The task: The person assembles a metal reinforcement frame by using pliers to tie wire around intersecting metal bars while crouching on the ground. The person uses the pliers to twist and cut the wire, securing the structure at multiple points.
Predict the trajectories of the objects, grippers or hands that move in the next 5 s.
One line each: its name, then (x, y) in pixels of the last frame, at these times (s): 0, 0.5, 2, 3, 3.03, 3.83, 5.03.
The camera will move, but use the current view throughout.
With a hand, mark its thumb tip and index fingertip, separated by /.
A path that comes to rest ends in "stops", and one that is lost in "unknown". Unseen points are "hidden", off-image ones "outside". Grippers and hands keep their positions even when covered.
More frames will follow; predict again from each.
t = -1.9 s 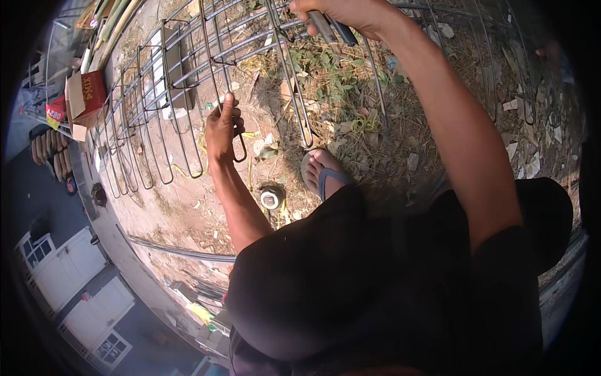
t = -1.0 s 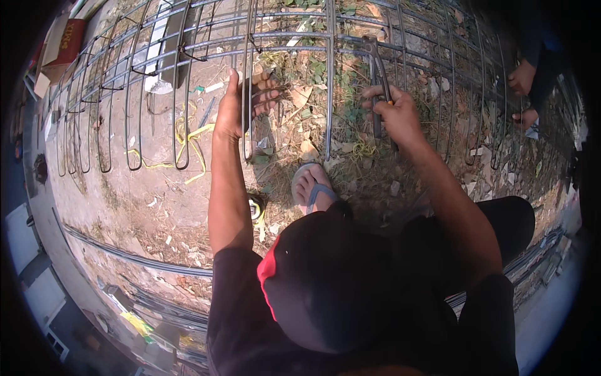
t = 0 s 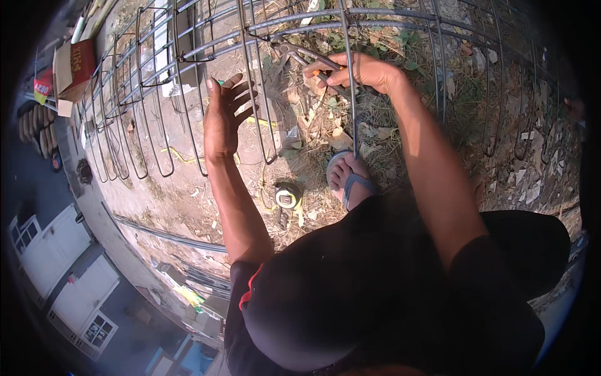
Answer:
pliers with black and orange handles: (310, 58) (359, 71) (317, 61) (303, 43) (302, 46) (306, 45) (298, 55)
left hand: (210, 83)/(240, 78) (294, 78)/(283, 70) (309, 90)/(330, 94) (244, 19)/(261, 41) (244, 20)/(261, 41) (239, 18)/(254, 46) (304, 83)/(288, 70)
right hand: (325, 87)/(312, 72) (363, 95)/(356, 87) (316, 57)/(322, 60) (327, 57)/(322, 26) (328, 53)/(320, 23) (315, 59)/(333, 55) (328, 74)/(331, 50)

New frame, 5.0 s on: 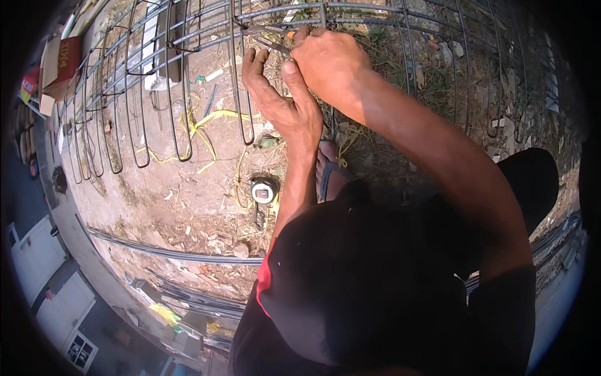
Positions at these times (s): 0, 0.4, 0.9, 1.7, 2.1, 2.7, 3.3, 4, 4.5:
pliers with black and orange handles: (280, 43) (282, 56) (276, 78) (295, 55) (297, 51) (298, 54) (292, 75) (293, 71) (302, 63)
left hand: (286, 61)/(270, 54) (261, 27)/(276, 35) (271, 43)/(281, 54) (270, 28)/(288, 36) (280, 25)/(292, 33) (282, 28)/(295, 34) (278, 36)/(278, 57) (282, 36)/(288, 49) (278, 32)/(294, 46)
right hand: (307, 60)/(310, 40) (309, 75)/(314, 61) (349, 69)/(344, 67) (306, 89)/(318, 89) (313, 75)/(322, 74) (330, 76)/(335, 57) (305, 111)/(312, 88) (393, 186)/(386, 172) (314, 92)/(324, 62)

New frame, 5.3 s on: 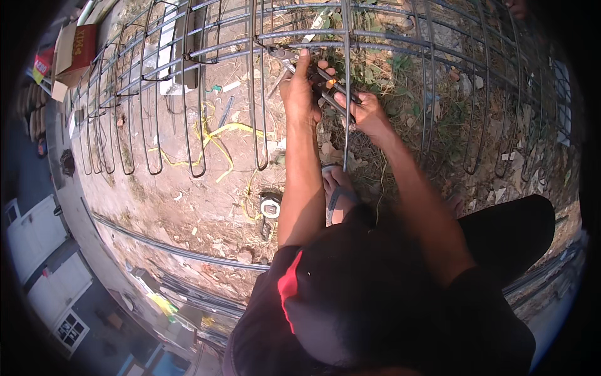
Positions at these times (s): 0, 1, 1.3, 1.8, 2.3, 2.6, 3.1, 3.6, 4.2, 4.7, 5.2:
pliers with black and orange handles: (319, 83) (224, 182) (159, 159) (80, 88) (248, 30) (158, 28) (389, 44) (314, 96) (436, 101) (578, 175) (504, 202)
thin tie wire: hidden hidden hidden hidden hidden hidden hidden hidden (468, 80) (497, 183) (499, 205)
left hand: (301, 52)/(315, 64) (160, 167)/(196, 160) (71, 202)/(87, 159) unknown
right hand: (338, 98)/(336, 103) (338, 202)/(350, 192) (346, 175)/(346, 89) (523, 171)/(514, 130) (464, 189)/(463, 169) (542, 52)/(514, 37) (539, 127)/(521, 87) (393, 167)/(403, 112) (483, 143)/(460, 167) (582, 187)/(571, 201) (509, 206)/(508, 203)

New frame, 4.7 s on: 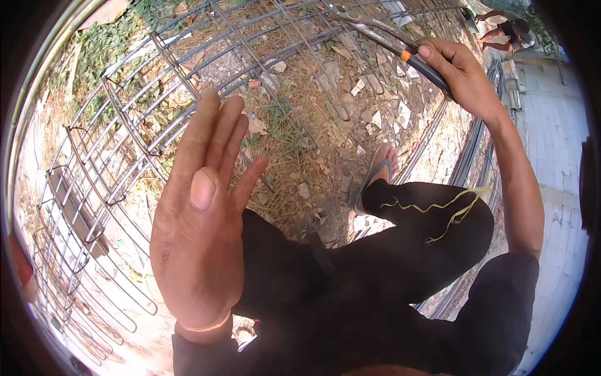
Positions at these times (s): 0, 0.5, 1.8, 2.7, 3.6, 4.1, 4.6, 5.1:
pliers with black and orange handles: (399, 49) (383, 123) (364, 122) stops
thin tie wire: (342, 132) (382, 128) (396, 121) (414, 54) (387, 49) (372, 60) (363, 54) (335, 43)
left hand: (153, 185)/(204, 103) (162, 167)/(175, 151) (314, 55)/(288, 74) (297, 60)/(295, 69) (377, 76)/(367, 69) (327, 37)/(325, 64) (253, 59)/(262, 86) (310, 39)/(309, 73)
right hand: (416, 50)/(422, 71) (391, 120)/(389, 118) (402, 115)/(399, 114) (426, 53)/(421, 57) (408, 39)/(399, 41) (404, 67)/(396, 71) (419, 54)/(414, 59) (439, 31)/(437, 17)

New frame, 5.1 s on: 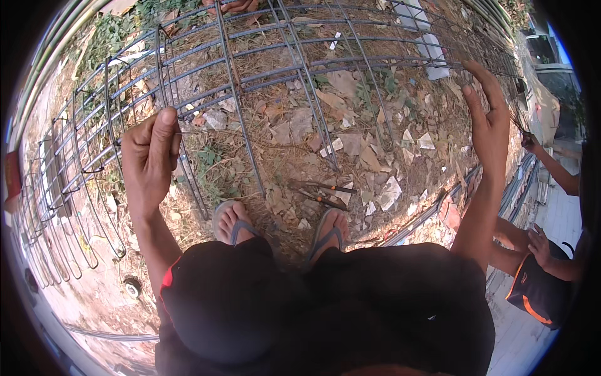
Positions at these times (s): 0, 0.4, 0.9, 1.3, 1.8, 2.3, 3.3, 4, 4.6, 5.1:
thin tie wire: (225, 103) (240, 54) (241, 82) (238, 85) (235, 85) (231, 79) (232, 82) (240, 82) (238, 83) (240, 87)
left hand: (162, 110)/(172, 149) (222, 47)/(236, 69) (239, 96)/(239, 100) (239, 95)/(239, 95) (237, 99)/(230, 94) (241, 95)/(236, 87) (243, 81)/(251, 87) (249, 84)/(256, 91) (237, 81)/(241, 86) (230, 84)/(238, 88)
right hand: (457, 94)/(462, 69) (293, 51)/(281, 51) (268, 66)/(260, 66) (250, 78)/(242, 77) (238, 81)/(259, 75) (238, 81)/(240, 70) (245, 79)/(249, 72) (260, 66)/(264, 57) (346, 187)/(336, 184) (322, 200)/(323, 184)

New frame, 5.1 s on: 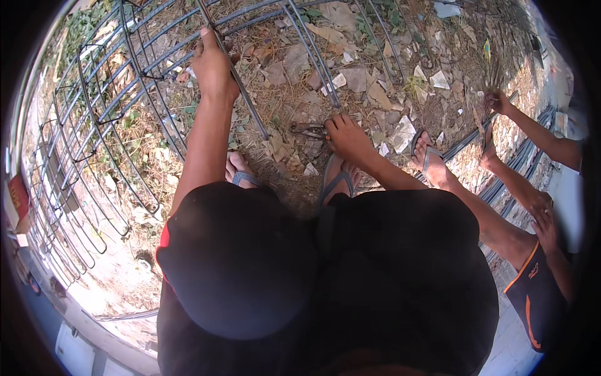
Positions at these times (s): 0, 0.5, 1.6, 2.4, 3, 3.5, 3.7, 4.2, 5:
pliers with black and orange handles: (321, 132) (399, 90) outside outside outside outside outside (288, 8) outside
thin tie wire: (214, 28) (214, 28) (210, 26) (210, 32) (217, 24) (200, 30) (223, 26) (225, 26) (206, 31)
left hand: (206, 31)/(219, 35) (230, 39)/(247, 47) (247, 38)/(247, 49) (244, 39)/(251, 51) (242, 39)/(248, 51) (244, 39)/(245, 48) (246, 40)/(247, 49) stops
right hand: (329, 143)/(328, 125) (422, 116)/(412, 109) outside outside outside outside outside (301, 30)/(310, 12) outside

